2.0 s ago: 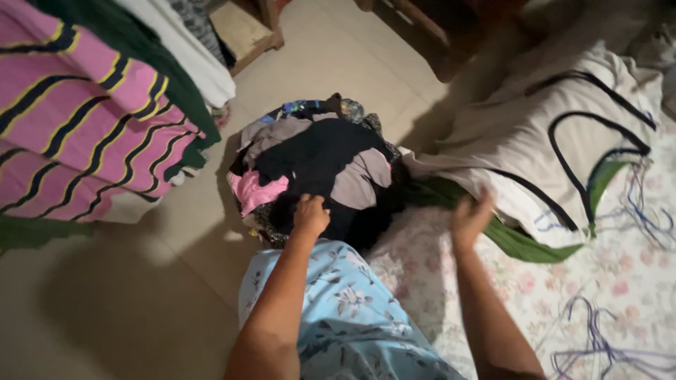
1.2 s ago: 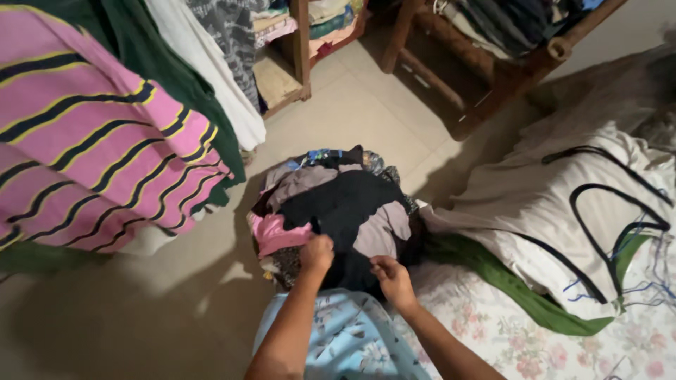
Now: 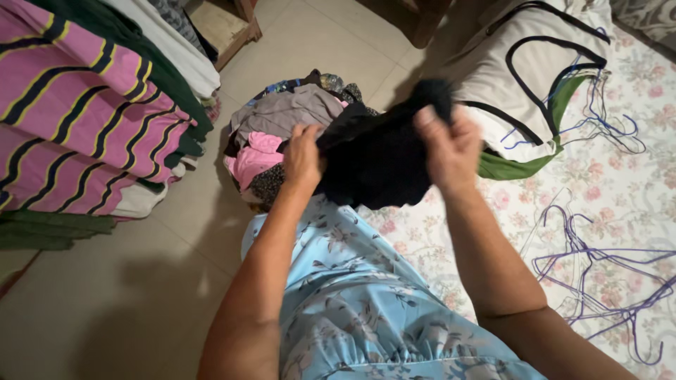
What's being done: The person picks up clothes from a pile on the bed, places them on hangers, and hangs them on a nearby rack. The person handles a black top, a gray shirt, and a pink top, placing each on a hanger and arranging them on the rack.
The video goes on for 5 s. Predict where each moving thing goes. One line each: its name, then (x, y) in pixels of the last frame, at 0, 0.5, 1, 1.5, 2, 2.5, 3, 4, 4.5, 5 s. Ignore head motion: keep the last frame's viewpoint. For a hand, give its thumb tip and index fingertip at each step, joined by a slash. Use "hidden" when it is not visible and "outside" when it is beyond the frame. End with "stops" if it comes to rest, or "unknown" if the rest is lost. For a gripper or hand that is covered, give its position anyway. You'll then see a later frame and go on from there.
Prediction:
black top: (378, 153) (368, 155) (361, 144) (360, 118) (370, 147) (403, 162) (405, 169) (362, 164) (363, 165) (352, 150)
purple wire hanger: (586, 259) (586, 259) (586, 259) (586, 259) (569, 253) (552, 249) (567, 242) (548, 176) (505, 127) (438, 111)
left hand: (319, 153)/(320, 129) (253, 113)/(253, 98) (264, 91)/(261, 69) (291, 21)/(267, 10) (357, 103)/(356, 100) (440, 147)/(426, 147) (439, 147)/(425, 135) (371, 96)/(359, 94) (381, 94)/(370, 95) (330, 78)/(320, 77)
right hand: (423, 112)/(419, 115) (470, 100)/(483, 74) (458, 91)/(459, 78) (455, 42)/(467, 43) (462, 96)/(462, 89) (536, 239)/(541, 242) (544, 233)/(547, 231) (611, 88)/(559, 124) (545, 83)/(510, 91) (445, 97)/(458, 90)

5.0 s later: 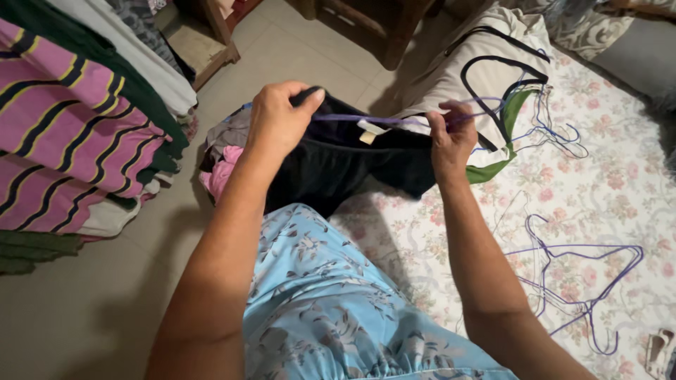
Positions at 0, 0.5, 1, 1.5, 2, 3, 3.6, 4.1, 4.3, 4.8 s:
black top: (343, 164) (335, 176) (330, 161) (358, 185) (361, 194) (350, 189) (354, 193) (349, 192) stops
purple wire hanger: (423, 125) (374, 125) (412, 112) (407, 133) (421, 132) (349, 140) (350, 147) (341, 143) (351, 142) (378, 122)
left hand: (321, 94)/(311, 93) (306, 125)/(302, 109) (271, 132)/(263, 121) (335, 150)/(338, 139) (343, 148)/(342, 145) (347, 122)/(337, 134) (347, 133)/(340, 132) (347, 128)/(339, 134) (331, 133)/(326, 126) (313, 133)/(314, 115)
right hand: (430, 112)/(442, 106) (380, 114)/(382, 107) (413, 102)/(419, 99) (406, 132)/(412, 126) (416, 145)/(422, 131) (417, 162)/(412, 163) (397, 171)/(401, 174) (396, 168)/(395, 156) (413, 161)/(410, 153) (431, 148)/(427, 143)

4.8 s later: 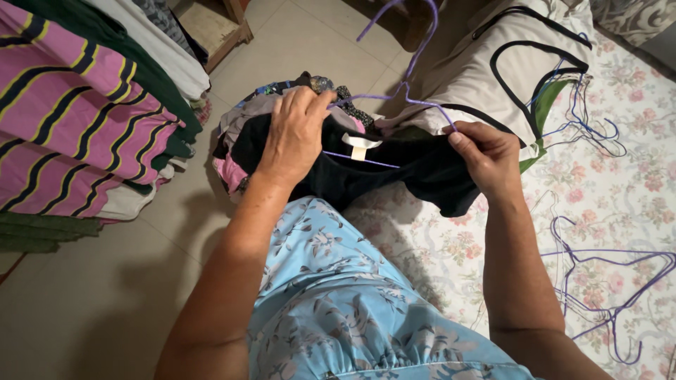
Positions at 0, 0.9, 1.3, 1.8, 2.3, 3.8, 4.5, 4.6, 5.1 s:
black top: (359, 179) (457, 89) (442, 107) (393, 15) (509, 84) (495, 103) stops
gray shirt: (248, 114) (248, 114) (248, 114) (248, 114) (248, 114) (222, 122) (171, 164) (245, 162) (384, 182)
purple wire hanger: (401, 108) (568, 63) (578, 77) (588, 93) (598, 107) (570, 137) stops
left hand: (328, 114)/(331, 95) (355, 163)/(347, 117) (388, 183)/(386, 143) (399, 191)/(398, 151) (392, 195)/(393, 158) (287, 217)/(275, 193) (313, 170)/(311, 152) (318, 171)/(314, 161) (371, 124)/(363, 131)
right hand: (452, 135)/(448, 129) (581, 83)/(579, 81) (498, 45)/(501, 45) outside (575, 127)/(571, 128) (319, 169)/(319, 169) (314, 165)/(312, 158) (337, 172)/(335, 165) (538, 248)/(540, 243)

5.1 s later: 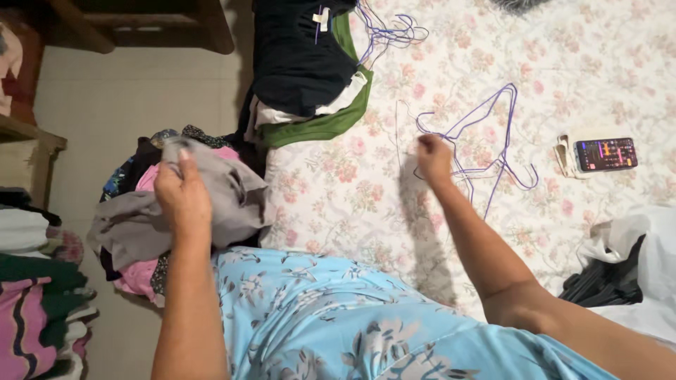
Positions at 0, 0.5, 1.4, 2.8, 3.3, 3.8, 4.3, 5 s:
gray shirt: (206, 201) (248, 180) (188, 223) (138, 267) (104, 298) (146, 248) (128, 295) (114, 292)
purple wire hanger: (496, 160) (505, 164) (460, 144) (510, 64) (435, 83) (188, 171) (242, 117) (209, 177)
left hand: (184, 153)/(188, 163) (214, 148)/(219, 170) (239, 162)/(221, 160) (192, 190)/(188, 180) (207, 159)/(196, 162) (66, 173)/(64, 164) (106, 181)/(96, 178) (136, 227)/(109, 197)
right hand: (422, 144)/(420, 139) (491, 157)/(511, 155) (455, 135)/(467, 132) (557, 48)/(542, 76) (479, 31)/(469, 39) (238, 162)/(235, 158) (270, 72)/(257, 108) (181, 124)/(195, 127)

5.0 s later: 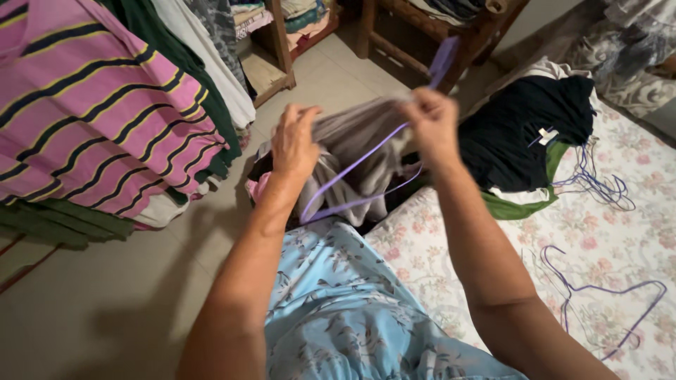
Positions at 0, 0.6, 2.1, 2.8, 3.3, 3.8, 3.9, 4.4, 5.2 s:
gray shirt: (349, 158) (353, 166) (351, 149) (353, 166) (354, 174) (354, 172) (359, 166) (357, 138) (388, 129)
purple wire hanger: (391, 148) (446, 102) (358, 81) (357, 88) (339, 91) (344, 96) (344, 91) (345, 29) (416, 69)
left hand: (308, 143)/(316, 112) (331, 123)/(332, 132) (293, 75)/(284, 73) (304, 94)/(306, 90) (291, 95)/(296, 76) (292, 98)/(298, 86) (294, 95)/(297, 82) (288, 47)/(291, 28) (273, 72)/(258, 51)
right hand: (399, 103)/(406, 112) (482, 102)/(473, 111) (372, 77)/(370, 68) (414, 90)/(401, 80) (443, 95)/(416, 113) (445, 95)/(445, 97) (456, 75)/(458, 83) (436, 64)/(467, 21) (547, 39)/(545, 20)

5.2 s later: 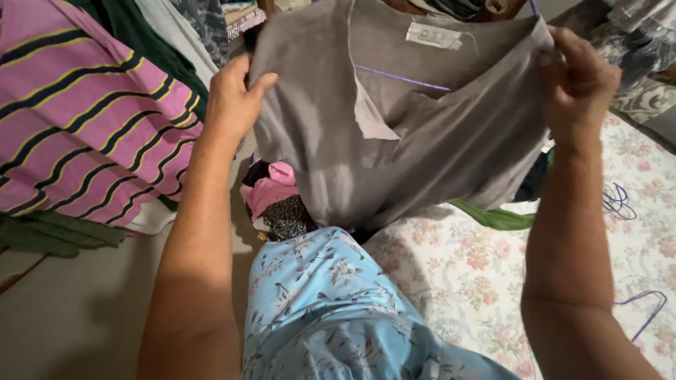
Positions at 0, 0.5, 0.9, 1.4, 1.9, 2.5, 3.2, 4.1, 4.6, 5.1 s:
gray shirt: (391, 137) (370, 141) (379, 131) (417, 53) (500, 154) (467, 123) (522, 145) (499, 141) stops
purple wire hanger: (423, 79) (422, 47) (407, 76) (512, 136) (573, 171) (528, 60) (599, 163) (567, 172) stops
purple and thin wire hangers: (639, 308) (639, 308) (639, 308) (639, 308) (639, 308) (639, 308) (639, 308) (550, 310) (557, 306) (558, 290)
left hand: (275, 73)/(260, 52) (253, 47)/(254, 47) (269, 62)/(244, 31) (323, 128)/(305, 99) (358, 161)/(346, 136) (370, 183)/(359, 157) (359, 187)/(347, 165) (406, 205)/(399, 180) (362, 200)/(351, 184) (306, 180)/(295, 172)
right hand: (551, 57)/(551, 38) (517, 105)/(504, 83) (498, 82)/(504, 66) (568, 31)/(580, 25) (540, 195)/(550, 198) (487, 97)/(496, 94) (544, 183)/(554, 182) (554, 291)/(573, 293) (537, 296)/(555, 288) (562, 282)/(568, 278)

